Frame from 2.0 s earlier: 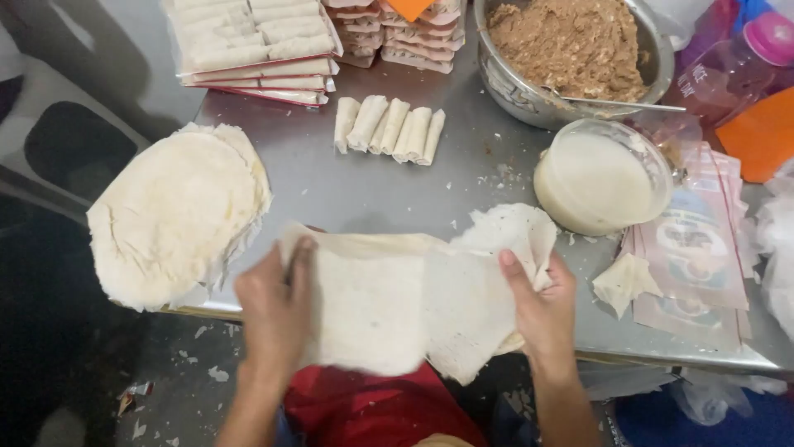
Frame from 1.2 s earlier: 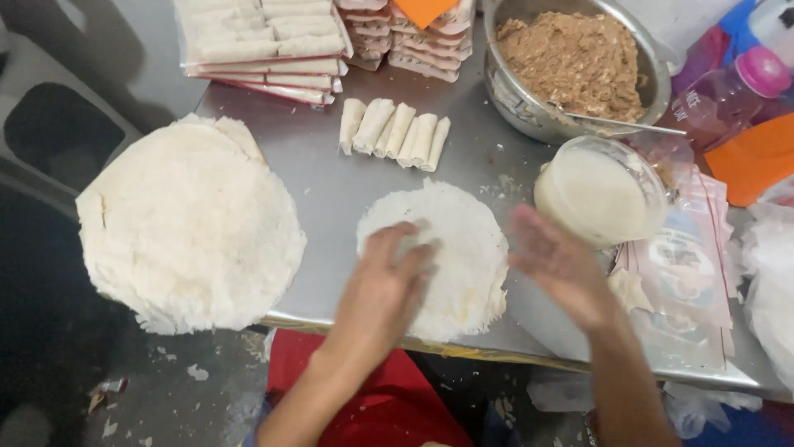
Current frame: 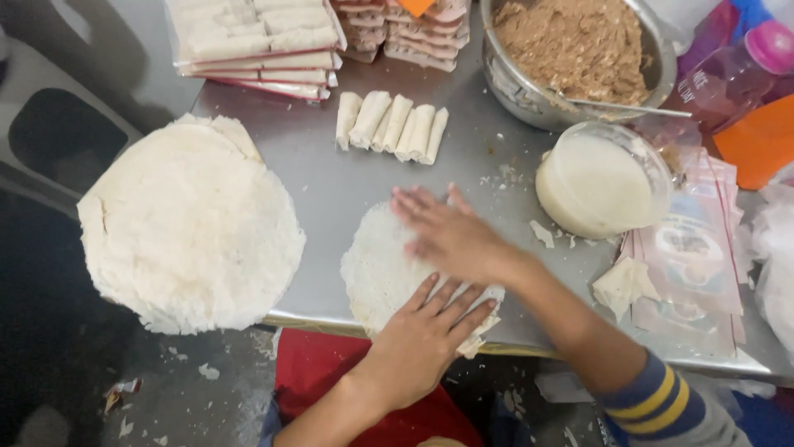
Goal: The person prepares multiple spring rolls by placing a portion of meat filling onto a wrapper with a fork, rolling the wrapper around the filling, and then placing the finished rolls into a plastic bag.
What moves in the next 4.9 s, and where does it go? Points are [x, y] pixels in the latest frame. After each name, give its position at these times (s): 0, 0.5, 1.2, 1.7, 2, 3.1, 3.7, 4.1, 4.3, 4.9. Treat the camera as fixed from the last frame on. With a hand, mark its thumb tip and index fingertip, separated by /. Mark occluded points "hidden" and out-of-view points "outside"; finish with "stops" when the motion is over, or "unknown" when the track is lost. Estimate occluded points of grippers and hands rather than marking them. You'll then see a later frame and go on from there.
thin round spring roll wrapper: [412, 271] [420, 270] [419, 270] [421, 272] [421, 273] [424, 272] [426, 256] [421, 258] [422, 256] [404, 249]
metal fork: [618, 104] [611, 107] [601, 100] [471, 291] [467, 297] [611, 79] [629, 107] stops
left hand: [456, 349]/[493, 302] [459, 364]/[494, 314] [447, 370]/[490, 323] [431, 320]/[441, 298] [421, 330]/[420, 273] [404, 328]/[417, 308] [413, 318]/[420, 316] [389, 301]/[391, 291] [388, 293]/[388, 290] [372, 315]/[385, 293]
right hand: [399, 246]/[388, 200] [562, 108]/[567, 99] [605, 96]/[599, 98] [469, 294]/[465, 294] [487, 280]/[486, 288] [650, 85]/[628, 75] [441, 316]/[431, 306] [462, 295]/[452, 285] [457, 310]/[442, 295] [441, 300]/[406, 275]

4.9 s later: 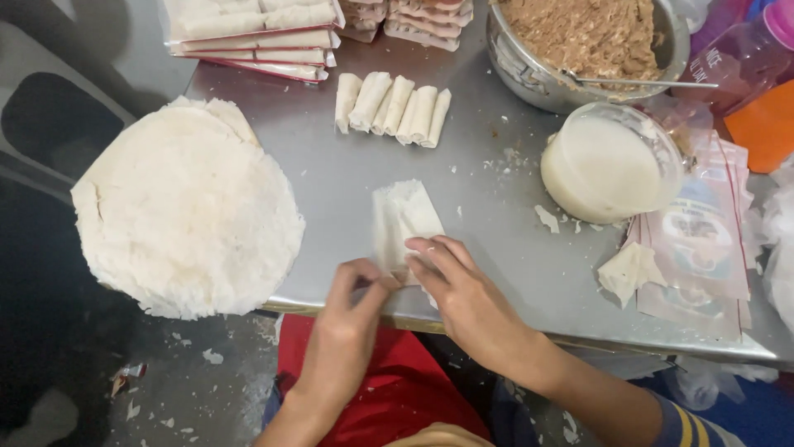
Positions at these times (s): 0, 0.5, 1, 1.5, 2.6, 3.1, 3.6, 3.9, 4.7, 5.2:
thin round spring roll wrapper: [408, 236] [410, 236] [411, 237] [412, 251] [410, 211] [412, 201] [377, 268] [418, 216] [397, 121] [407, 115]
left hand: [376, 302]/[389, 280] [415, 292]/[422, 267] [406, 251]/[407, 251] [396, 274]/[396, 274] [394, 210]/[394, 207] [416, 211]/[412, 196] [429, 292]/[418, 240] [464, 184]/[462, 160] [380, 161]/[402, 159] [156, 213]/[127, 200]
right hand: [445, 287]/[410, 262] [421, 273]/[429, 271] [416, 243]/[417, 248] [423, 255]/[417, 262] [422, 200]/[420, 204] [419, 193]/[419, 195] [463, 160]/[452, 151] [485, 153]/[471, 148] [494, 148]/[478, 152] [476, 160]/[457, 163]

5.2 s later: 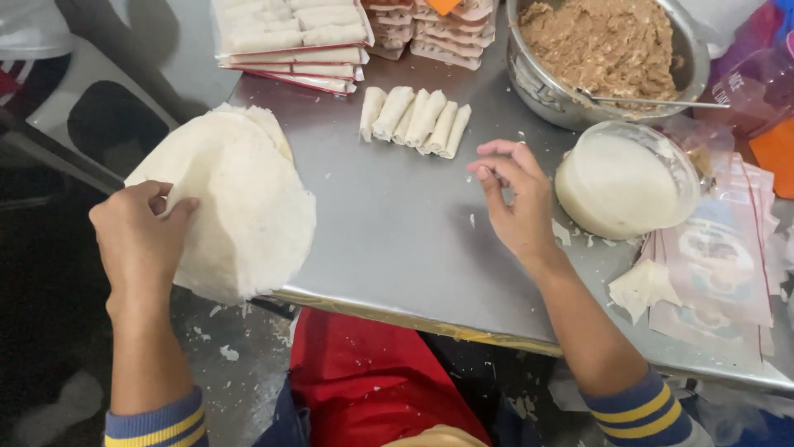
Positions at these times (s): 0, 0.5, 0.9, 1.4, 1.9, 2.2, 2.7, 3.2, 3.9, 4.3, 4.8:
thin round spring roll wrapper: [226, 209] [438, 244] [437, 247] [441, 245] [433, 244] [434, 245] [429, 241] [436, 246] [422, 282] [419, 306] [429, 295]
left hand: [190, 204]/[166, 192] [385, 228]/[391, 203] [400, 304]/[353, 239] [408, 303]/[400, 273] [399, 295]/[395, 271] [408, 302]/[390, 274] [398, 304]/[390, 273] [395, 296]/[396, 271] [387, 295]/[380, 267] [392, 283]/[401, 279] [423, 283]/[403, 241]
right hand: [484, 166]/[467, 169] [460, 237]/[462, 190] [419, 299]/[419, 299] [412, 288]/[418, 287] [407, 297]/[405, 297] [413, 290]/[404, 292] [403, 299]/[399, 290] [426, 280]/[420, 286] [435, 279]/[439, 283] [429, 289]/[438, 253] [444, 271]/[427, 264]

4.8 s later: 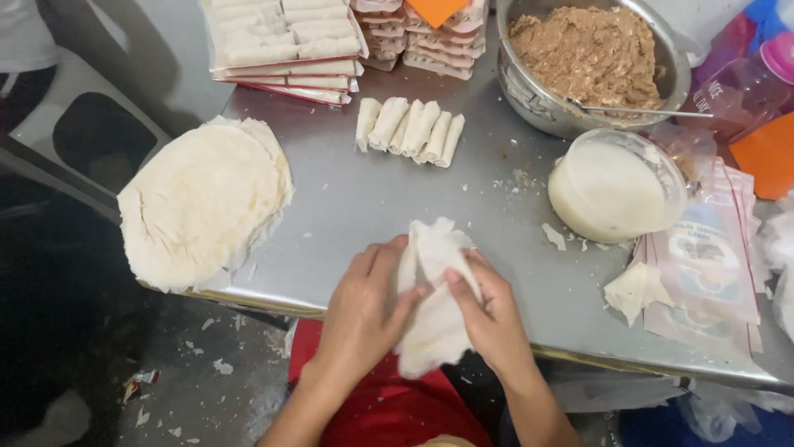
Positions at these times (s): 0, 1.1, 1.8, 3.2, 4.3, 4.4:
thin round spring roll wrapper: [433, 296] [461, 231] [446, 251] [446, 256] stops
metal fork: [638, 110] [638, 110] [638, 110] [481, 278] [623, 111] [646, 120]
left hand: [428, 284]/[407, 243] [467, 270]/[467, 245] [446, 326]/[458, 319] [462, 299]/[469, 286] [439, 362]/[455, 274] [431, 323]/[429, 323]
right hand: [447, 272]/[430, 265] [606, 177]/[597, 158] [417, 296]/[386, 274] [486, 275]/[488, 286] [628, 109]/[609, 116] [591, 115]/[593, 103]

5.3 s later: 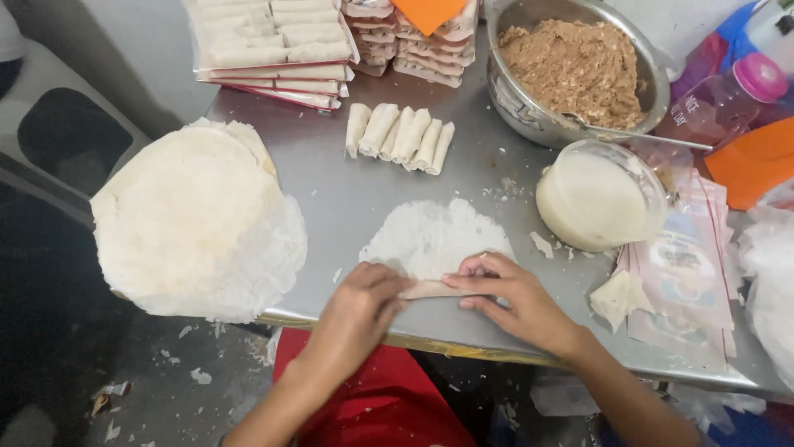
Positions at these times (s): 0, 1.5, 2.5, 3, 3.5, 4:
thin round spring roll wrapper: [437, 252] [427, 239] [429, 215] [428, 199] [439, 190] [404, 121]
left hand: [401, 304]/[415, 283] [426, 255]/[426, 248] [409, 212]/[411, 210] [405, 192]/[409, 192] [439, 200]/[435, 188] [387, 151]/[396, 146]
right hand: [461, 304]/[443, 278] [437, 257]/[440, 258] [441, 205]/[443, 209] [441, 187]/[439, 190] [455, 187]/[449, 185] [477, 180]/[469, 170]

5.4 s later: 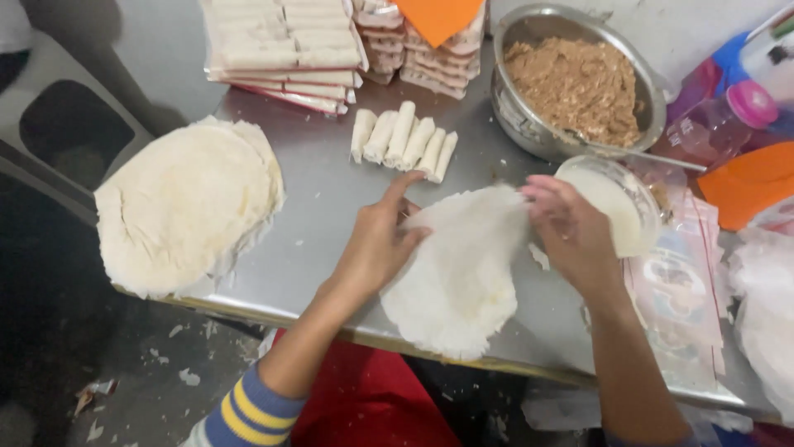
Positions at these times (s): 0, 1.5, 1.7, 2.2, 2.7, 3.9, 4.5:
thin round spring roll wrapper: [457, 268] [420, 279] [420, 279] [419, 280] [417, 280] [424, 281] [422, 284]
metal fork: [638, 153] [638, 153] [624, 150] [612, 137] [464, 301] [463, 296] [561, 169]
left hand: [424, 233]/[422, 176] [426, 349]/[464, 324] [422, 351]/[464, 325] [428, 358]/[461, 325] [441, 319]/[442, 313] [425, 326]/[420, 295] [393, 370]/[428, 318]
right hand: [527, 207]/[530, 176] [501, 203]/[468, 204] [598, 141]/[601, 139] [600, 125]/[603, 132] [466, 301]/[463, 305] [473, 289]/[474, 302] [604, 183]/[591, 190]

